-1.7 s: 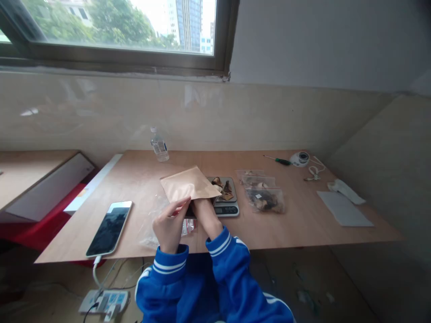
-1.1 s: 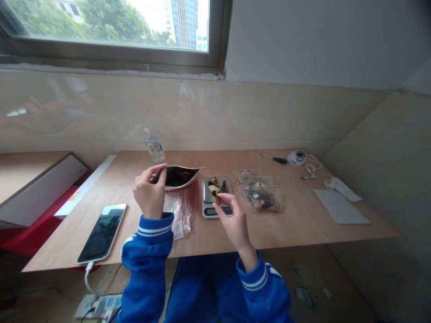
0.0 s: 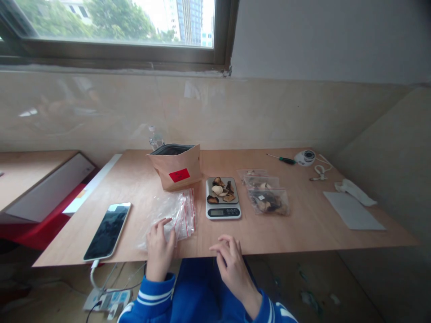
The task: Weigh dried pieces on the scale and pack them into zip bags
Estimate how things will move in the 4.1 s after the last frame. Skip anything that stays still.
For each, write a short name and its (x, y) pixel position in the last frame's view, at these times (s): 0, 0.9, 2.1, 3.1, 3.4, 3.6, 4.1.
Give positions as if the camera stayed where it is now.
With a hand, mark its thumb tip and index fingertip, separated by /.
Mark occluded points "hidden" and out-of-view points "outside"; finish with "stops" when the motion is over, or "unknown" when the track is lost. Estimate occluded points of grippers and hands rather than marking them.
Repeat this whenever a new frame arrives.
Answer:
clear zip bag: hidden (188, 207) (196, 204) (193, 208) stops
tan dried slice: (228, 197) (228, 197) hidden (234, 193) (235, 193) (237, 188) (199, 212)
left hand: (172, 229)/(171, 221) (185, 237)/(181, 231) (187, 206)/(185, 199) (185, 211)/(186, 208) (186, 211)/(187, 215) (188, 210)/(187, 216) (187, 206)/(188, 212)
right hand: (222, 253)/(210, 251) (187, 235)/(184, 227) (231, 194)/(231, 184) (236, 188)/(237, 186) (238, 187)/(237, 187) (240, 183)/(240, 184) (222, 182)/(214, 177)

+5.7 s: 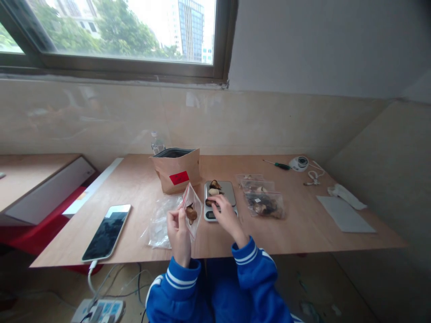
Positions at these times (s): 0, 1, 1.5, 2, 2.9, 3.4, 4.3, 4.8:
clear zip bag: (191, 210) (196, 214) (192, 216) (191, 215) (187, 215) (193, 214) (202, 212) (216, 221)
pale round dried slice: (214, 191) (213, 193) (212, 194) (197, 197) (190, 226) (196, 227) hidden hidden
dark curled dried piece: (215, 184) (215, 184) (215, 184) (215, 184) (212, 187) (200, 208) hidden hidden
left hand: (182, 209)/(183, 214) (187, 210)/(188, 217) (184, 212)/(184, 219) (184, 212)/(184, 217) (178, 211)/(178, 219) (181, 212)/(183, 218) (187, 216)/(194, 210) (198, 210)/(198, 203)
right hand: (214, 203)/(208, 199) (212, 194)/(209, 187) (217, 200)/(216, 195) (211, 203)/(209, 204) (214, 189)/(209, 184) (201, 191)/(194, 183) (202, 225)/(209, 199) (231, 212)/(228, 205)

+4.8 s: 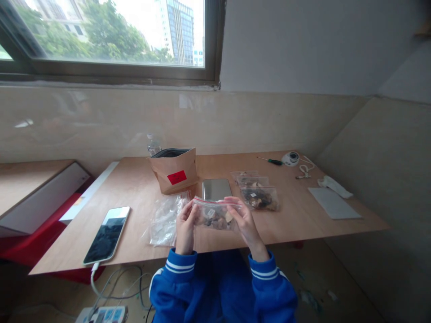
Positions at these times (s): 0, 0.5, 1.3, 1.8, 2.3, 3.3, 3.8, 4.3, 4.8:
clear zip bag: (215, 215) (214, 220) (216, 221) (209, 224) (209, 223) (213, 220) (216, 224) (221, 221) (245, 220)
left hand: (197, 206)/(196, 200) (195, 212)/(195, 209) (197, 214)/(197, 213) (199, 217)/(199, 215) (203, 218)/(205, 216) (206, 218)/(210, 219) (200, 216)/(202, 218) (205, 212)/(206, 215) (223, 208)/(225, 213)
right hand: (228, 206)/(225, 200) (231, 211)/(229, 210) (240, 210)/(237, 208) (217, 214)/(216, 201) (208, 212)/(206, 217) (221, 209)/(219, 216) (224, 210)/(225, 215) (238, 206)/(236, 212) (263, 204)/(260, 208)

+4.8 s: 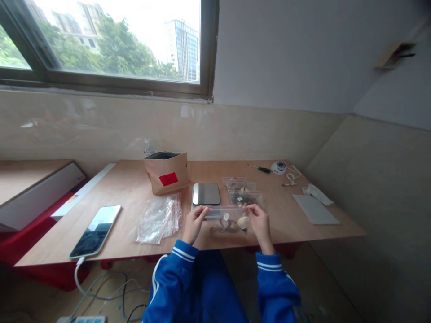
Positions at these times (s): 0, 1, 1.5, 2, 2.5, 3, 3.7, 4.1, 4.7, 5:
kraft paper pouch with red label: (167, 173) (171, 183) (174, 191) stops
clear zip bag: (228, 220) (247, 203) stops
left hand: (207, 209)/(210, 214) (160, 177)/(159, 179) (167, 201)/(166, 200) (164, 196)/(164, 194) (164, 190)/(164, 188) (163, 189)/(163, 188) (165, 194)/(166, 193) stops
right hand: (245, 206)/(244, 211) (181, 200)/(171, 189) (166, 191)/(162, 192) (169, 195)/(165, 192) (191, 194)/(188, 192) (209, 181)/(207, 182) (178, 206)/(171, 206) (168, 196)/(162, 197) unknown

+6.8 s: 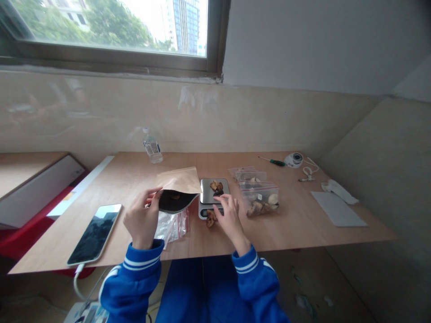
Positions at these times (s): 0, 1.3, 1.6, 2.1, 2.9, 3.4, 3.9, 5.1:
handful of orange-brown dried pieces: (211, 218) hidden hidden (210, 193) stops
small tan dried piece: hidden hidden hidden hidden (179, 215) (224, 193) stops
small pale dried chip: hidden hidden hidden hidden hidden hidden (220, 215) (170, 246)
left hand: (160, 191)/(159, 188) (163, 194)/(162, 192) (163, 194)/(163, 192) (167, 199)/(167, 195) (167, 203)/(167, 199) (166, 200)/(165, 196) (165, 200)/(164, 196) (169, 200)/(169, 197)
right hand: (216, 204)/(215, 198) (214, 204)/(208, 195) (211, 202)/(203, 194) (175, 209)/(167, 201) (183, 216)/(177, 217) (226, 195)/(226, 194) (226, 219)/(223, 217) (188, 252)/(173, 246)

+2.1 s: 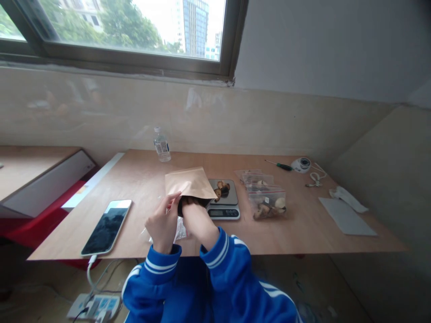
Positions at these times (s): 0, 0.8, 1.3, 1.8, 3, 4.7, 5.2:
small tan dried piece: hidden (189, 213) (232, 194) stops
small pale dried chip: hidden hidden hidden (228, 216) (181, 242) hidden hidden
left hand: (177, 197)/(177, 194) (177, 201)/(177, 197) (177, 198)/(176, 195) (176, 198)/(174, 194) (180, 198)/(179, 195) (183, 210)/(184, 204) (177, 207)/(178, 202)
right hand: (184, 208)/(176, 199) (192, 215)/(187, 215) (233, 196)/(233, 195) (233, 220)/(230, 217) (199, 249)/(185, 243) unknown

